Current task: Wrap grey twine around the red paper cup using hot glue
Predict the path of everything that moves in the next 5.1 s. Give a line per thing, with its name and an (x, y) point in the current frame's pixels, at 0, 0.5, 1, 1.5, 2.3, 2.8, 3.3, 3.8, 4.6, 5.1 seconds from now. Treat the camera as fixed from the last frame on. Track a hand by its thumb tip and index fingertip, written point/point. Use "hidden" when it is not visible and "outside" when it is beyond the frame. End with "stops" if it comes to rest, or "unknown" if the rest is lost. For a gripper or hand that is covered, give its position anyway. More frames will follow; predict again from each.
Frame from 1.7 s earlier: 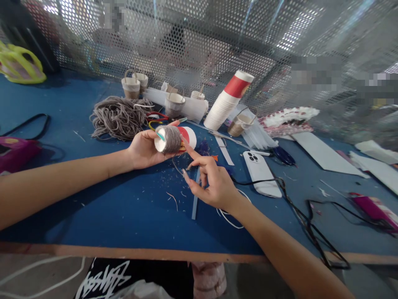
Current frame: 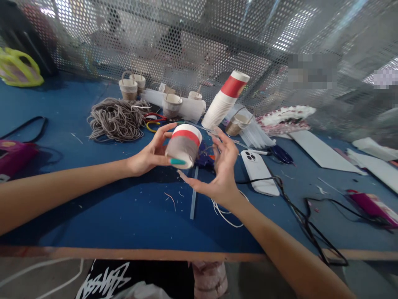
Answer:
red and white paper cup wrapped in twine: (183, 146) (186, 155) (185, 157) (182, 150) (170, 131) (172, 131) (172, 132) (178, 141) stops
blue hot glue gun: (205, 158) (205, 158) (205, 158) (205, 158) (205, 158) (207, 159) (228, 140) (220, 153) (214, 155) (214, 155)
strand of grey twine: hidden hidden hidden (180, 171) (166, 157) (167, 157) (165, 160) (169, 165) (169, 160) (168, 160)
left hand: (173, 162)/(178, 124) (178, 172)/(185, 130) (180, 174)/(181, 135) (179, 167)/(178, 125) (172, 147)/(162, 116) (174, 148)/(163, 115) (170, 150)/(165, 116) (174, 159)/(174, 124) (171, 158)/(178, 125) (172, 158)/(178, 124)
right hand: (183, 175)/(218, 134) (186, 174)/(207, 131) (187, 175)/(201, 132) (185, 173)/(203, 129) (187, 192)/(173, 181) (214, 169)/(213, 156) (227, 147)/(221, 157) (203, 160)/(210, 169) (199, 161)/(208, 170) (199, 161)/(208, 170)

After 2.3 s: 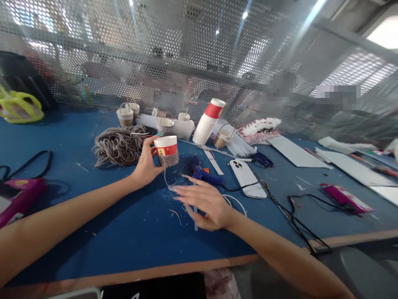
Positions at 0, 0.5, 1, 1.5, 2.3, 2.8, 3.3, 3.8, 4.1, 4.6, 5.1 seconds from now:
red and white paper cup wrapped in twine: (167, 151) (168, 152) (168, 152) (174, 160) (174, 161) (174, 160) stops
blue hot glue gun: (200, 170) (201, 171) (216, 155) (213, 169) (207, 170) (207, 170) (208, 170) (210, 170) (212, 169) (214, 169) (215, 170)
strand of grey twine: (165, 174) (166, 175) (164, 178) (168, 182) (168, 177) (167, 177) (164, 180) (164, 180) stops
left hand: (169, 165)/(158, 140) (171, 166)/(159, 138) (168, 167)/(161, 139) (172, 175)/(169, 146) (170, 175)/(173, 146) (171, 174)/(173, 146) (171, 175)/(171, 144) (171, 175)/(171, 144) (172, 176)/(170, 144) (174, 175)/(167, 146) (173, 176)/(165, 145)
right hand: (188, 206)/(176, 197) (208, 181)/(206, 169) (215, 161)/(212, 170) (197, 175)/(205, 181) (195, 176)/(203, 182) (194, 175)/(203, 183) (196, 175)/(206, 186) (197, 174)/(208, 186) (199, 174)/(208, 183) (201, 174)/(207, 180) (202, 176)/(207, 180)

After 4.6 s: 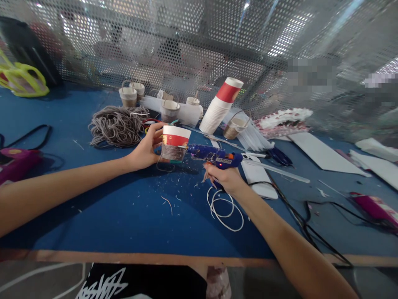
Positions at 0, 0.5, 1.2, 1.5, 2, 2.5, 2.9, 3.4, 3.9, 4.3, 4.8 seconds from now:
red and white paper cup wrapped in twine: (175, 143) (174, 143) (171, 141) (171, 141) (170, 140) (173, 140) (174, 141) (172, 143) (177, 155) (171, 160) (168, 156)
blue hot glue gun: (215, 156) (216, 157) (215, 158) (214, 158) (214, 158) (205, 152) (196, 163) stops
strand of grey twine: (159, 164) (158, 164) (157, 163) (156, 163) (155, 162) (159, 163) (162, 165) (182, 152) (184, 166) (174, 171) (170, 164)
left hand: (172, 162)/(167, 129) (171, 163)/(165, 129) (169, 162)/(163, 129) (169, 163)/(163, 127) (171, 162)/(162, 124) (173, 162)/(167, 124) (173, 163)/(170, 124) (169, 163)/(167, 128) (172, 173)/(177, 137) (158, 168)/(182, 139) (149, 159)/(181, 138)
right hand: (203, 164)/(209, 171) (204, 166)/(208, 171) (205, 166)/(209, 172) (205, 164)/(209, 170) (206, 165)/(211, 172) (198, 161)/(213, 158) (198, 177)/(207, 144) (188, 174)/(207, 140) (181, 176)/(192, 144) (181, 186)/(185, 163) (184, 187)/(195, 181)

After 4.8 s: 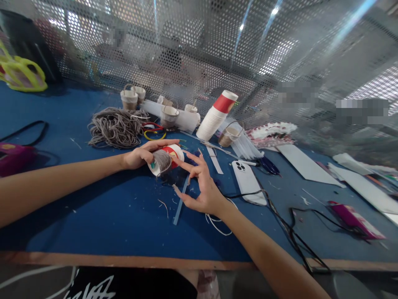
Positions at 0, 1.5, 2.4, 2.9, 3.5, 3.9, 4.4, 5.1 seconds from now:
strand of grey twine: (168, 167) (159, 171) (161, 172) (168, 174) (164, 171) (164, 171) (169, 173) (168, 172)
left hand: (147, 162)/(179, 142) (146, 157)/(177, 141) (146, 155)/(176, 140) (145, 154)/(176, 140) (144, 152)/(175, 140) (143, 152)/(175, 140) (145, 150)/(174, 138) (144, 149)/(174, 138)
right hand: (180, 190)/(192, 185) (185, 186)/(193, 187) (189, 184)/(187, 168) (180, 186)/(176, 178) (176, 193)/(180, 185) (180, 190)/(183, 188) (187, 188)/(177, 180) (181, 187)/(186, 187)

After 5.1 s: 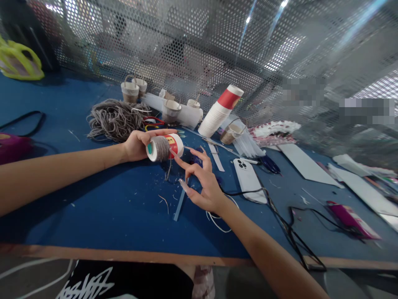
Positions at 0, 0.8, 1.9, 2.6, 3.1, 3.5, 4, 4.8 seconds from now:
red and white paper cup wrapped in twine: (165, 147) (166, 147) (165, 144) (166, 143) (165, 141) (166, 144) (167, 148) (164, 139)
strand of grey twine: (169, 168) (164, 166) (166, 164) (171, 161) (169, 160) (166, 164) (163, 167) (165, 159)
left hand: (145, 143)/(176, 133) (146, 142)/(176, 133) (144, 139)/(175, 131) (147, 137)/(177, 132) (146, 136)/(173, 132) (147, 138)/(176, 134) (148, 141)/(177, 134) (144, 135)/(170, 129)
right hand: (183, 183)/(187, 183) (190, 183)/(192, 179) (177, 189)/(181, 187) (175, 189)/(181, 182) (174, 190)/(175, 180) (187, 184)/(189, 181) (178, 188)/(186, 181) (178, 187)/(175, 180)

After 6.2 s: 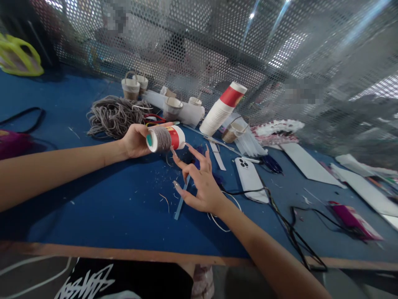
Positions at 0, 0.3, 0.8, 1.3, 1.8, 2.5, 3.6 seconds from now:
red and white paper cup wrapped in twine: (166, 138) (166, 134) (178, 145) (180, 156) (180, 157) (166, 130) (168, 131)
blue hot glue gun: (195, 162) (195, 162) (195, 162) (195, 162) (195, 162) (195, 162) (224, 150)
strand of grey twine: (167, 159) (165, 155) hidden hidden hidden (162, 143) (165, 147)
left hand: (148, 135)/(173, 125) (150, 132)/(171, 124) (163, 158)/(180, 127) (172, 175)/(182, 134) (173, 176)/(182, 137) (172, 149)/(160, 117) (172, 150)/(161, 116)
right hand: (176, 185)/(181, 182) (176, 186)/(173, 178) (179, 175)/(205, 141) (184, 176)/(199, 146) (181, 177)/(199, 142) (176, 194)/(170, 163) (212, 154)/(213, 159)

